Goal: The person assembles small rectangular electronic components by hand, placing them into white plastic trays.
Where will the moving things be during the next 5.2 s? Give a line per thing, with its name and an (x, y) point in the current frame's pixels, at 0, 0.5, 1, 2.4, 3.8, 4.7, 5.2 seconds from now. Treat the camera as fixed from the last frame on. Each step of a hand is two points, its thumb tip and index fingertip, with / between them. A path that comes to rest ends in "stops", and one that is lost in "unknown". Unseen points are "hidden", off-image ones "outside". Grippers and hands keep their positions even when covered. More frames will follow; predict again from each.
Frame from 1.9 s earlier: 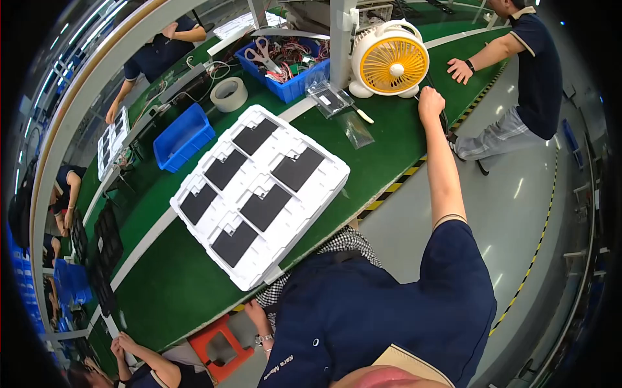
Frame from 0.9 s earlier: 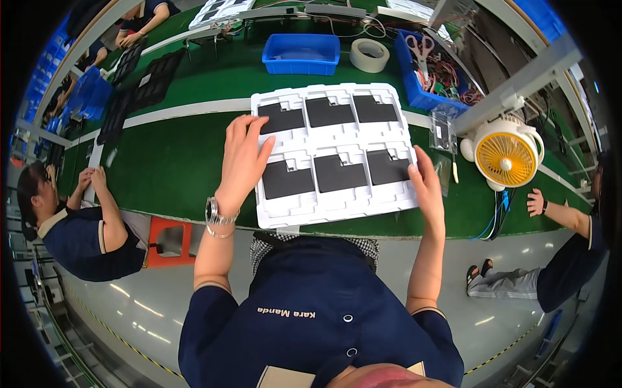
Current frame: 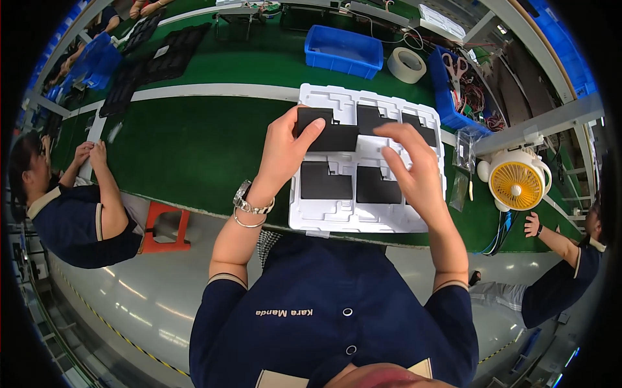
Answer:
black L-shaped battery: (326, 133) (330, 179) (332, 138) (327, 118) (329, 104) stops
black L-shaped battery: (373, 119) (373, 119) (373, 119) (369, 128) (350, 132) (346, 131) (369, 108)
left hand: (321, 122)/(315, 121) (337, 174)/(336, 166) (344, 136)/(336, 135) (319, 113)/(311, 99) (358, 132)/(352, 127) (352, 129)/(347, 124) (318, 130)/(313, 105)
right hand: (389, 147)/(385, 131) (351, 171)/(351, 171) (354, 132)/(355, 128) (377, 118)/(377, 109) (365, 126)/(364, 130) (370, 136)/(369, 136) (404, 119)/(405, 116)

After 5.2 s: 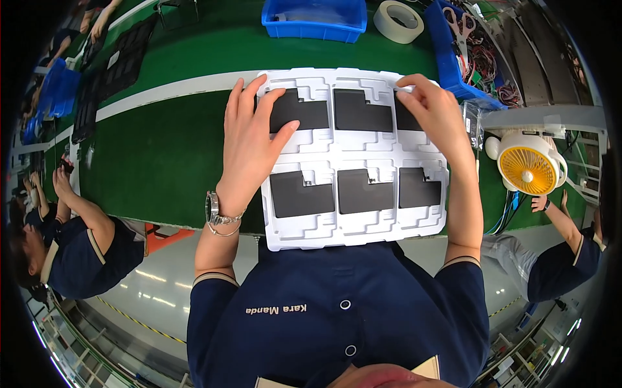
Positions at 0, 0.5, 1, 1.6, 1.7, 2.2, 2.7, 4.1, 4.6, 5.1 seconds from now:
black L-shaped battery: (408, 113) (422, 111) (377, 146) (338, 139) (338, 139) (335, 142) (416, 113) stops
black L-shaped battery: (299, 196) (299, 196) (299, 196) (299, 196) (299, 196) (299, 196) (299, 196) (320, 167) (319, 168) (305, 194)
left hand: (290, 123)/(279, 93) (320, 129)/(317, 90) (369, 163)/(357, 124) (347, 142)/(339, 125) (346, 143)/(339, 126) (341, 145)/(334, 127) (296, 188)/(283, 152) (329, 171)/(325, 153) (323, 168)/(321, 150) (290, 193)/(283, 171)
right hand: (398, 98)/(400, 92) (421, 102)/(428, 91) (379, 127)/(386, 110) (364, 125)/(365, 125) (362, 126)/(363, 127) (356, 129)/(354, 132) (441, 113)/(436, 108) (339, 161)/(340, 157) (344, 154)/(342, 157) (364, 178)/(367, 165)

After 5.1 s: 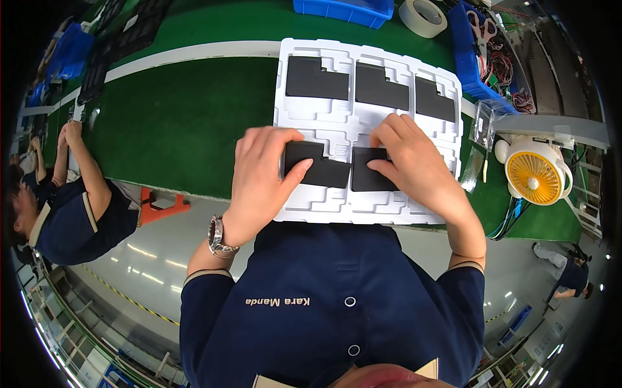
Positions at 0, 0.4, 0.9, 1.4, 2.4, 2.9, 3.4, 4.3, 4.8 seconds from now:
black L-shaped battery: (316, 167) (325, 172) (338, 180) stops
black L-shaped battery: (371, 171) (337, 162) (335, 132) (337, 132) (381, 180) stops
black L-shaped battery: (432, 178) (432, 178) (432, 178) (432, 178) (431, 177) (363, 148) (355, 143) stops
left hand: (301, 164)/(297, 140) (350, 182)/(343, 152) (346, 138)/(338, 121) (346, 138)/(339, 117) (365, 203)/(379, 165) (362, 151)/(361, 140) (367, 148)/(358, 131) (363, 143)/(354, 131) (366, 138)/(356, 128)
right hand: (378, 157)/(383, 143) (347, 158)/(350, 136) (364, 128)/(364, 125) (358, 127)/(355, 124) (430, 171)/(437, 156) (388, 138)/(386, 137) (378, 141)/(378, 142) (373, 141)/(376, 138) (374, 136)/(374, 134)

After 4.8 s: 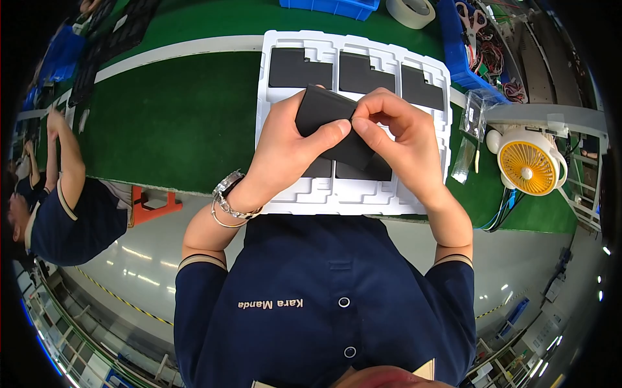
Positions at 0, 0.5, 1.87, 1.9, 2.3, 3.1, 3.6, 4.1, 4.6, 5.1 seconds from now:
black L-shaped battery: (332, 125) (333, 124) (328, 125) (327, 124) (327, 127) (328, 118) (330, 121) (328, 118) (324, 113) (415, 164)
left hand: (348, 125)/(339, 117) (348, 127)/(338, 117) (348, 128)/(337, 118) (348, 127)/(337, 118) (345, 126)/(335, 117) (341, 116)/(336, 109) (347, 124)/(341, 115) (343, 122)/(337, 112) (335, 114)/(331, 108) (262, 141)/(252, 108)
right hand: (357, 123)/(358, 122) (358, 126)/(360, 123) (355, 125)/(357, 124) (355, 124)/(357, 124) (355, 125)/(352, 124) (359, 116)/(354, 118) (360, 124)/(364, 124) (357, 123)/(356, 122) (358, 115)/(354, 104) (449, 168)/(442, 159)

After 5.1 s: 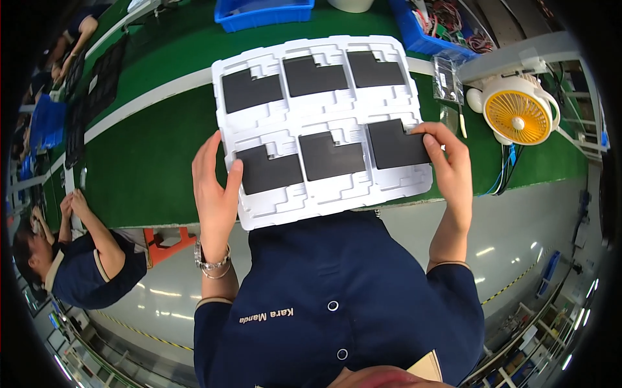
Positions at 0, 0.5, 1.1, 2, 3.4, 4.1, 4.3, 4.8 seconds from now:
white plastic tray: (324, 121) (322, 118) (257, 113) (162, 136) (172, 138) (163, 141) stops
black L-shaped battery: (397, 145) (169, 94) stops
black L-shaped battery: hidden hidden hidden (250, 85) (284, 110) (252, 94) (263, 101) (273, 107)
left hand: (236, 163)/(220, 135) (231, 152)/(218, 127) (170, 195)/(154, 156) (159, 200)/(143, 197) (268, 114)/(252, 105) (237, 84)/(240, 81) (255, 90)/(255, 92) (274, 94)/(266, 100)
right hand: (426, 139)/(417, 132) (406, 139)/(424, 116) (458, 177)/(461, 162) (417, 184)/(419, 174) (220, 65)/(227, 59) (252, 59)/(256, 57) (269, 72)/(271, 70) (282, 84)/(282, 85)

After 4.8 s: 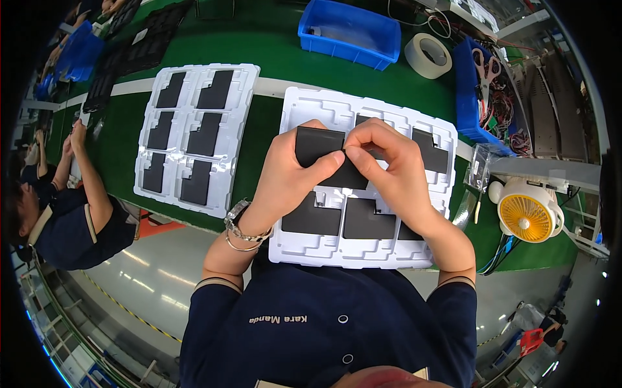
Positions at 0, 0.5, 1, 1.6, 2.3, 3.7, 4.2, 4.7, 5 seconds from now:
black L-shaped battery: (328, 158) (326, 154) (311, 129) (306, 113) (306, 113) hidden hidden hidden hidden
black L-shaped battery: (363, 120) (366, 131) (368, 141) (334, 152) (326, 151) (294, 131) stops
black L-shaped battery: (431, 153) (431, 153) (431, 153) (431, 153) (431, 153) (444, 148) (351, 136) (352, 147) (345, 144)
left hand: (341, 157)/(328, 157) (330, 147)/(322, 152) (305, 120)/(297, 102) (341, 152)/(335, 143) (337, 151)/(326, 145) (353, 155)/(345, 119) (366, 160)/(354, 148) (363, 156)/(352, 146) (358, 157)/(345, 146)
right hand: (352, 150)/(351, 149) (349, 139)/(344, 145) (372, 130)/(379, 118) (369, 137)/(367, 133) (345, 141)/(342, 146) (446, 136)/(452, 128) (385, 134)/(392, 132) (377, 140)/(380, 143) (372, 141)/(373, 142)

